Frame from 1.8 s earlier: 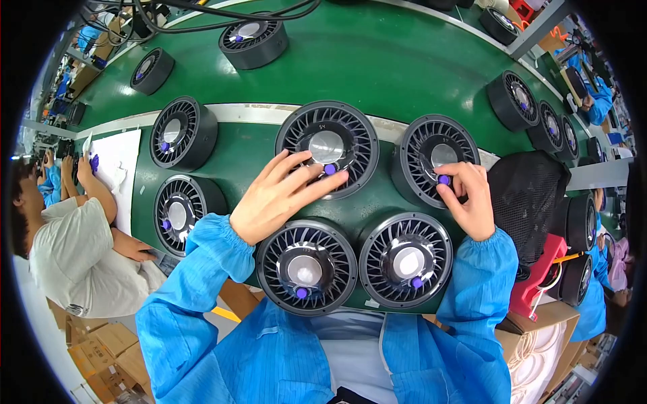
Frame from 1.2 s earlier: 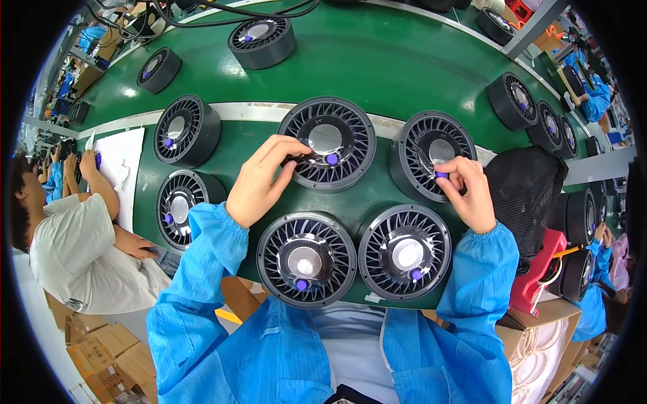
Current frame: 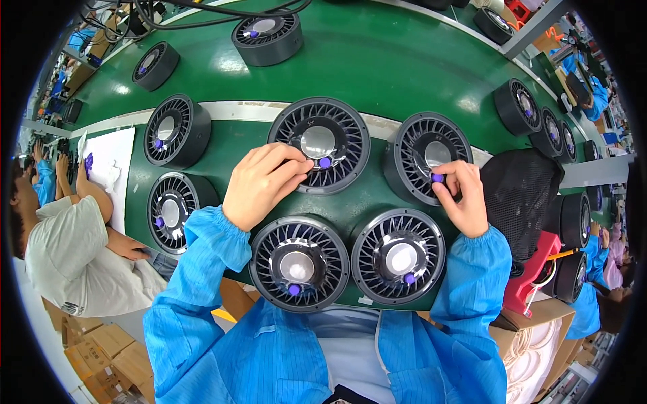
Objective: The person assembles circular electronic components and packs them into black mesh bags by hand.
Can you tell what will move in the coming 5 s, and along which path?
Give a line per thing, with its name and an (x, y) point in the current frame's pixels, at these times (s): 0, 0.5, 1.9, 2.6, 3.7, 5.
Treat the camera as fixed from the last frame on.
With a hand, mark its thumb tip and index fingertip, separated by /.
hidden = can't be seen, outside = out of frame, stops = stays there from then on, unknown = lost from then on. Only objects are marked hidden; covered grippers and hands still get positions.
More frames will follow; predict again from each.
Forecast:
left hand: (303, 177)/(304, 167) (301, 177)/(309, 164) (326, 178)/(342, 171) (326, 174)/(344, 170) (320, 173)/(345, 170) (260, 200)/(265, 172)
right hand: (438, 185)/(439, 172) (436, 186)/(437, 172) (430, 178)/(439, 171) (433, 181)/(439, 171) (438, 189)/(441, 177) (460, 213)/(474, 191)

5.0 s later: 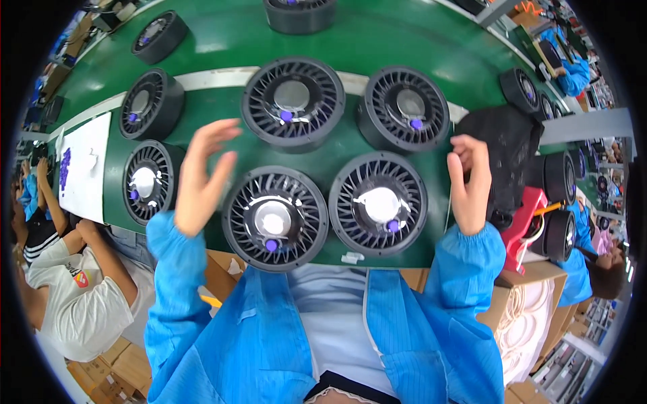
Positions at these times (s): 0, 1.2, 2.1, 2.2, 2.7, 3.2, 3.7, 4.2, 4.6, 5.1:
round black fan with purple knob: (275, 217) (272, 236) (298, 173) (360, 72) (413, 25) (427, 34) stops
round black fan with purple knob: (378, 203) (407, 224) (456, 168) (494, 89) (474, 52) (491, 64) stops
round black fan with purple knob: (300, 12) (300, 12) (300, 12) (300, 12) (300, 12) outside (447, 13) (372, 217) stops
round black fan with purple knob: (160, 36) (160, 36) (160, 36) (160, 36) (160, 36) (182, 25) (195, 27) (216, 138) (260, 203) (262, 206)
left hand: (230, 160)/(234, 131) (231, 231)/(219, 196) (242, 152)/(213, 107) (310, 45)/(292, 12) (393, 27)/(401, 13) (182, 51)/(181, 32) (191, 46)/(184, 33) (188, 207)/(181, 181) (252, 261)/(266, 247) (251, 257)/(265, 241)
right hand: (439, 160)/(451, 137) (458, 233)/(475, 201) (511, 164)/(513, 132) (533, 92)/(528, 76) (479, 56)/(482, 36) (352, 38)/(346, 18) (403, 76)/(407, 46) (392, 259)/(390, 252) (370, 264)/(374, 242) (369, 271)/(366, 244)

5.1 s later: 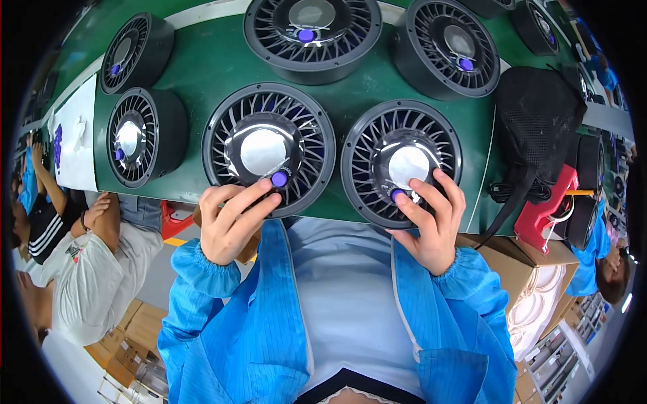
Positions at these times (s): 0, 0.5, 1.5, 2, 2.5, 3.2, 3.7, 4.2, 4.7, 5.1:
round black fan with purple knob: (401, 164) (400, 160) (401, 158) (419, 164) (428, 166) outside hidden hidden hidden hidden
round black fan with purple knob: (269, 149) (265, 147) (270, 153) (266, 153) (266, 153) (272, 159) (283, 169) (291, 169) (278, 168) (275, 136)
left hand: (257, 210)/(273, 192) (267, 215)/(291, 202) (277, 224)/(267, 220) (346, 226)/(375, 213) (346, 222)/(365, 213) (249, 213)/(231, 185) (264, 215)/(244, 202) (270, 213)/(252, 203) (254, 222)/(252, 185) (295, 192)/(284, 171)
right hand: (393, 229)/(395, 199) (394, 238)/(400, 202) (398, 218)/(404, 202) (434, 220)/(451, 199) (424, 187)/(442, 153) unknown

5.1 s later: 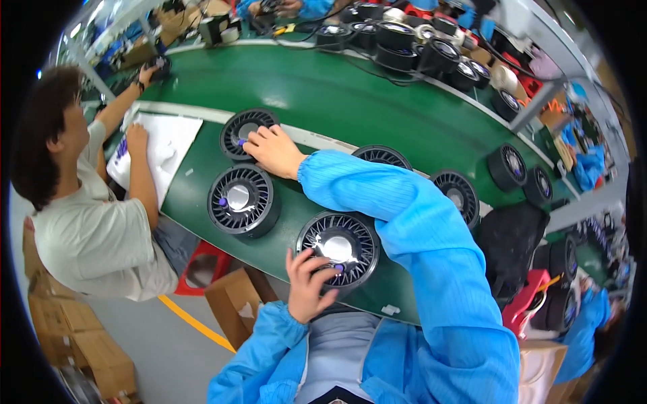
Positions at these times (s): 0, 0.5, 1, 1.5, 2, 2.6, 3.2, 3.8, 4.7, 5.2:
round black fan with purple knob: (338, 249) (334, 255) (340, 256) (346, 260) (351, 262) (352, 263) (354, 265) (357, 267) (354, 268) (354, 257)
round black fan with purple knob: (251, 136) (400, 209) (420, 284) (426, 285) (428, 285) (427, 286) (429, 287) (428, 282) stops
left hand: (339, 289)/(337, 273) (334, 296)/(333, 285) (323, 295)/(324, 287) (326, 301)/(329, 293) (334, 302)/(326, 283) (339, 306)/(324, 291) (334, 307)/(335, 293) (343, 319)/(344, 310) (339, 314)/(352, 305) (345, 287)/(352, 279)
right hand: (260, 161)/(253, 148) (411, 250)/(423, 225) (410, 327)/(417, 310) (410, 329)/(418, 301) (410, 320)/(416, 301) (421, 315)/(422, 300) (425, 313)/(425, 302) (369, 316)/(359, 288) (398, 319)/(397, 302) (417, 308)/(421, 296)

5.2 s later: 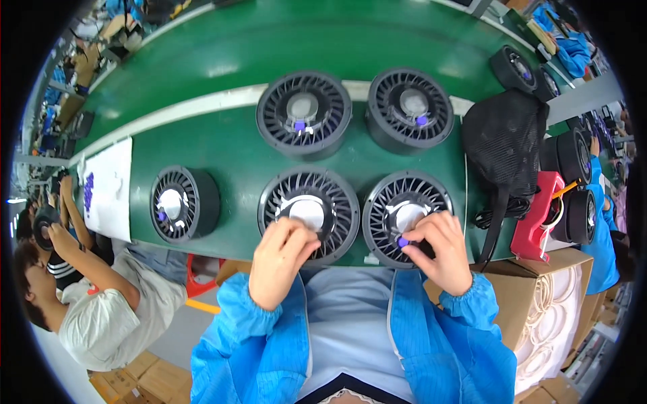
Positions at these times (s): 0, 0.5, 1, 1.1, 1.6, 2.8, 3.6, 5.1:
round black fan with purple knob: (308, 215) (307, 221) (316, 224) (315, 224) (314, 225) (317, 228) (314, 229) (313, 236)
round black fan with purple knob: (304, 113) (304, 113) (304, 113) (304, 113) (304, 113) (304, 113) (304, 113) (320, 132)
left hand: (313, 250)/(316, 240) (314, 256)/(327, 252) (320, 256)/(336, 243) (320, 259)/(339, 245) (327, 269)/(345, 257) (332, 275)/(347, 263) (327, 276)/(341, 261) (294, 116)/(287, 93)
right hand: (408, 251)/(408, 236) (393, 253)/(402, 242) (401, 258)/(409, 247) (399, 252)/(408, 241) (404, 253)/(410, 241) (405, 258)/(409, 244) (407, 259)/(412, 244) (446, 114)/(464, 90)

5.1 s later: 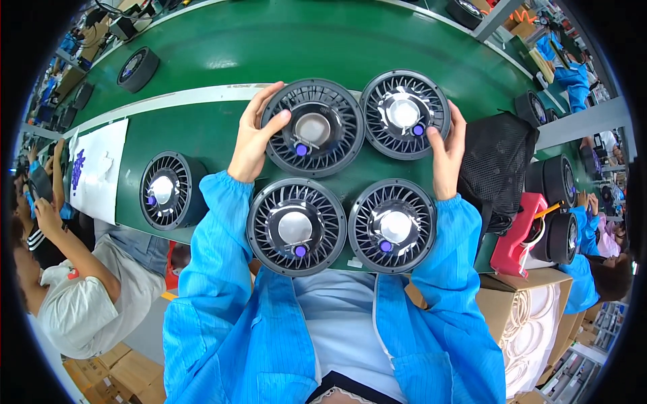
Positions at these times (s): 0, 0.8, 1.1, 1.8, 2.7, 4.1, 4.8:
round black fan with purple knob: (296, 226) (296, 226) (296, 226) (296, 226) (296, 226) (284, 205) (142, 234)
round black fan with purple knob: (392, 225) (392, 225) (392, 225) (392, 225) (392, 225) (386, 198) (546, 249)
round black fan with purple knob: (312, 127) (152, 151) (301, 127) (318, 119) (358, 25) stops
round black fan with purple knob: (405, 114) (582, 259) (418, 125) (402, 122) (432, 58) stops
left hand: (288, 110)/(284, 88) (91, 201)/(77, 172) (272, 110)/(258, 84) (298, 125)/(272, 81) (259, 219)/(272, 186) (247, 211)/(228, 179) (143, 235)/(147, 217)
right hand: (434, 123)/(455, 102) (567, 219)/(576, 202) (456, 129)/(467, 115) (406, 125)/(431, 110) (381, 156)/(366, 129) (407, 208)/(425, 172) (526, 235)/(540, 203)

